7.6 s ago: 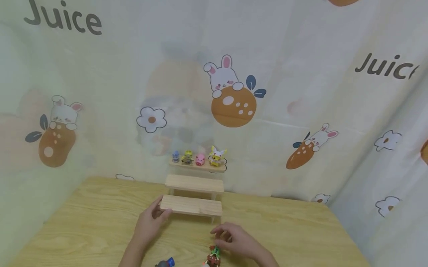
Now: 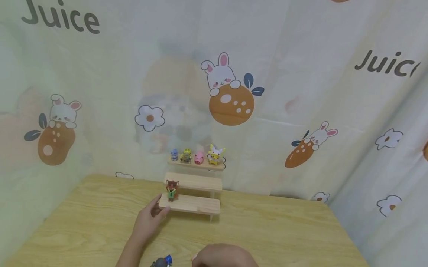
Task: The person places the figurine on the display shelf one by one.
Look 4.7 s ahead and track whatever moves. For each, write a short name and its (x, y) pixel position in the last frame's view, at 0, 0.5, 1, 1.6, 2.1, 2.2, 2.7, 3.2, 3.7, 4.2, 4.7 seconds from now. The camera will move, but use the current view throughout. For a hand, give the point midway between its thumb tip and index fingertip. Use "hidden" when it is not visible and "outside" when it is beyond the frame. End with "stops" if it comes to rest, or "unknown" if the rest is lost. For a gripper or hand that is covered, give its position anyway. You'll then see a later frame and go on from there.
brown-headed figurine in yellow outfit: hidden (204, 261) (212, 227) (212, 214) (210, 213) (209, 212) (197, 188) (175, 175) (173, 174) stops

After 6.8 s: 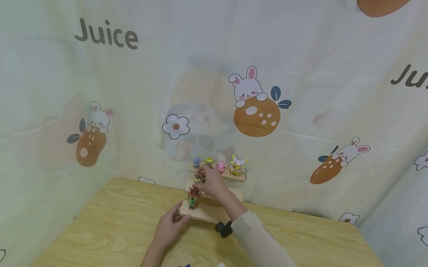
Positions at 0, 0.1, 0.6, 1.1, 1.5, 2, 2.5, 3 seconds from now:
small white and red figurine: (221, 265) (221, 265) (221, 265) (221, 265) (221, 265) (221, 265) outside (219, 253)
right hand: (203, 177) (203, 177) (204, 177) (207, 176) (218, 209) (224, 249) (223, 265) (223, 252)

